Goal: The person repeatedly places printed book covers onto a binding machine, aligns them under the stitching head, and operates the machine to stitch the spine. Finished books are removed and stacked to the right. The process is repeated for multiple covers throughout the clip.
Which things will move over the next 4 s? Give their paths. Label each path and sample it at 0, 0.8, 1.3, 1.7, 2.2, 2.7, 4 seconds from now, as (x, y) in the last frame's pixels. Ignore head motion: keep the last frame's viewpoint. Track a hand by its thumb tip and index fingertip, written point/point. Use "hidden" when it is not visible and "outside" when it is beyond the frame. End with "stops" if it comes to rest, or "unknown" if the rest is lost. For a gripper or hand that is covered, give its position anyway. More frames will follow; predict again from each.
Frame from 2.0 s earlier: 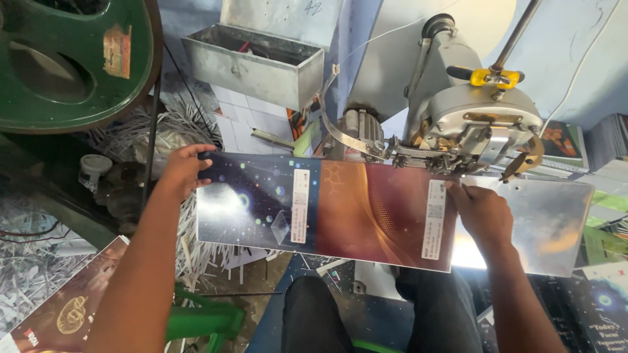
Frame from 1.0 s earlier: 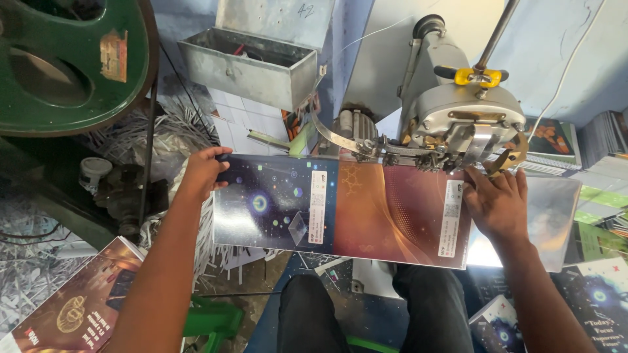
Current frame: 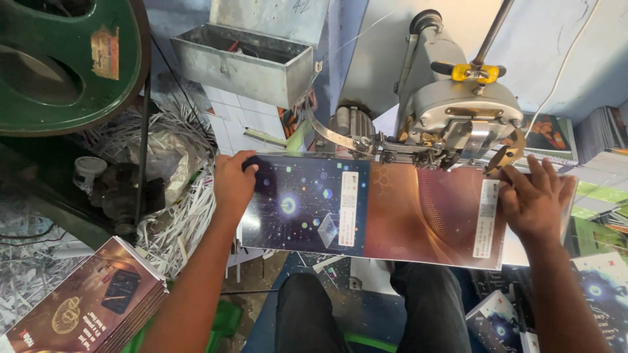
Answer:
navy and maroon printed book: (370, 209) (393, 212) (421, 213) (424, 214) (451, 216) (464, 214) (504, 219)
left hand: (255, 168)/(253, 153) (277, 169)/(274, 154) (302, 172)/(299, 156) (305, 171)/(297, 154) (327, 186)/(327, 170) (336, 185)/(337, 170) (385, 190)/(390, 174)
right hand: (507, 189)/(508, 172) (532, 189)/(531, 174) (565, 192)/(563, 175) (566, 192)/(565, 178) (478, 179)/(484, 173) (491, 179)/(498, 175) (489, 182)/(496, 172)

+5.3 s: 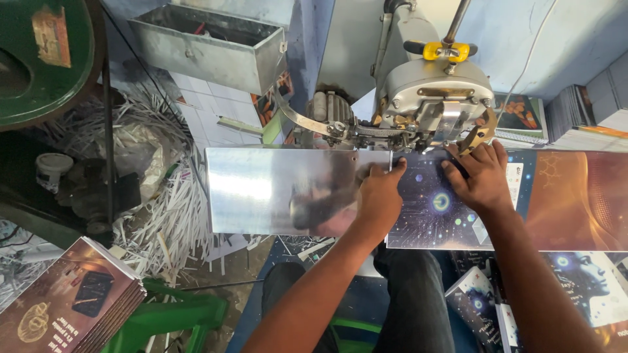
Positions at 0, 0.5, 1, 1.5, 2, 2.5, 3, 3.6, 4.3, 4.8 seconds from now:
navy and maroon printed book: (525, 201) (529, 200) (530, 201) (559, 217) (625, 271) outside outside outside outside outside
left hand: (390, 187)/(406, 162) (391, 186)/(404, 160) (397, 187)/(410, 161) (397, 188)/(411, 161) (403, 189)/(412, 162) (442, 205)/(452, 184) (440, 203)/(452, 182) (441, 201)/(454, 180) (426, 204)/(427, 192) (353, 197)/(353, 190)
right hand: (447, 167)/(451, 147) (469, 182)/(472, 145) (538, 193)/(515, 149) (572, 208)/(573, 186) outside outside outside outside (571, 214)/(589, 189) (438, 207)/(434, 182)

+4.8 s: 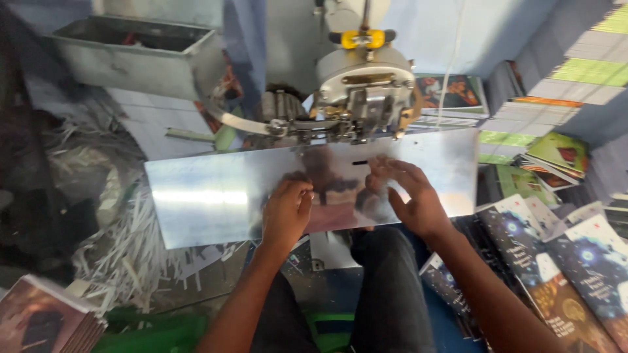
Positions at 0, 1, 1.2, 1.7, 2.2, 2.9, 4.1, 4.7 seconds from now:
navy and maroon printed book: (34, 319) (34, 319) (34, 319) (34, 319) outside outside outside outside
left hand: (310, 194)/(309, 187) (175, 237)/(162, 221) (141, 256)/(127, 241) (99, 315)/(70, 298) (98, 334)/(72, 321) (133, 341)/(114, 322) (113, 321)/(90, 301) (112, 322)/(81, 305)
right hand: (390, 194)/(382, 170) (225, 198)/(203, 168) (200, 208)/(177, 177) (170, 217)/(148, 183) (168, 220)/(146, 186) (138, 285)/(126, 270) (168, 309)/(160, 296) (160, 316)/(158, 293)

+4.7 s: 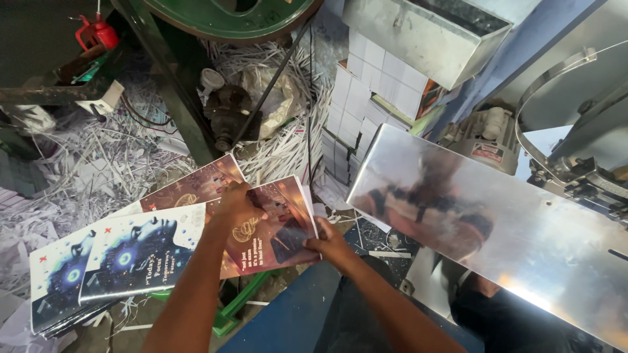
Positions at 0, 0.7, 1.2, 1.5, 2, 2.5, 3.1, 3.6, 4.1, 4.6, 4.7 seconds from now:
navy and maroon printed book: (201, 241) (236, 240) (238, 239) (237, 239) (228, 238) (204, 221) (194, 201) (212, 151) (316, 127) (389, 150) (405, 153)
left hand: (264, 219)/(250, 191) (242, 212)/(236, 199) (150, 226)/(131, 211) (145, 227)/(126, 221) (127, 264)/(127, 267) (74, 253)/(75, 235) (36, 195)/(22, 179) (32, 103)/(20, 89) (168, 47)/(162, 25) (258, 69)/(261, 55) (271, 73)/(276, 59)
right hand: (307, 243)/(308, 222) (340, 244)/(333, 244) (342, 236)/(336, 238) (342, 235)/(336, 235) (335, 220)/(331, 223) (336, 179)/(325, 189) (335, 170)/(330, 172) (378, 162)/(369, 157) (466, 158)/(460, 151) (510, 184)/(500, 185) (522, 190)/(513, 194)

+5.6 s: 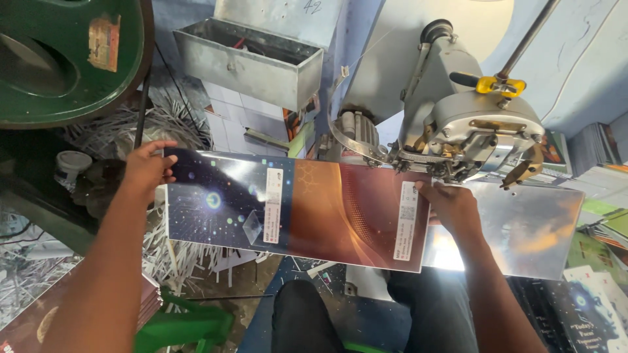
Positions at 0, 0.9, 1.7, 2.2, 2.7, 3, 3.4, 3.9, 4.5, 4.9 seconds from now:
navy and maroon printed book: (292, 208) (326, 214) (333, 215) (335, 216) (372, 219) (380, 220) (389, 220) (410, 221) (418, 224) (441, 226)
left hand: (176, 159)/(176, 144) (210, 165)/(209, 151) (218, 167)/(217, 153) (219, 168)/(215, 153) (255, 172)/(253, 158) (262, 171)/(260, 156) (271, 173)/(268, 157) (293, 175)/(290, 160) (299, 177)/(296, 162) (321, 179)/(313, 166)
right hand: (422, 186)/(424, 191) (457, 193)/(463, 206) (463, 200)/(469, 176) (465, 202)/(471, 178) (503, 200)/(509, 181) (511, 201)/(517, 178) (519, 201)/(524, 179) (542, 201)/(546, 185) (548, 204)/(553, 187) (481, 199)/(480, 182)

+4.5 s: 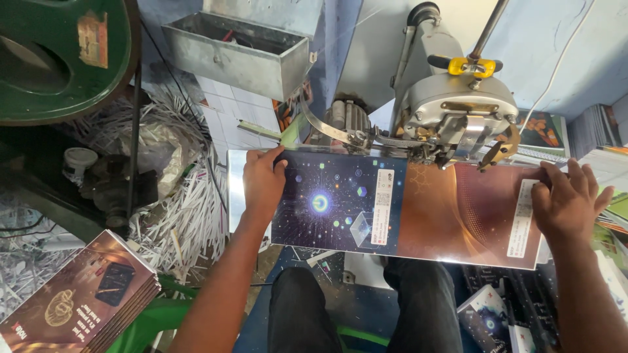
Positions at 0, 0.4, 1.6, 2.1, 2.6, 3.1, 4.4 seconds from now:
navy and maroon printed book: (403, 208) (426, 210) (473, 214) (491, 217) (514, 216) (541, 217) (557, 219)
left hand: (283, 162)/(281, 147) (306, 164)/(297, 151) (348, 183)/(350, 163) (363, 184)/(368, 165) (383, 184)/(388, 165) (408, 187)/(412, 168) (431, 192)/(434, 168)
right hand: (540, 187)/(545, 169) (469, 182)/(469, 166) (464, 182)/(465, 159) (480, 184)/(486, 170) (460, 184)/(461, 159) (477, 185)/(481, 166) (555, 213)/(543, 164)

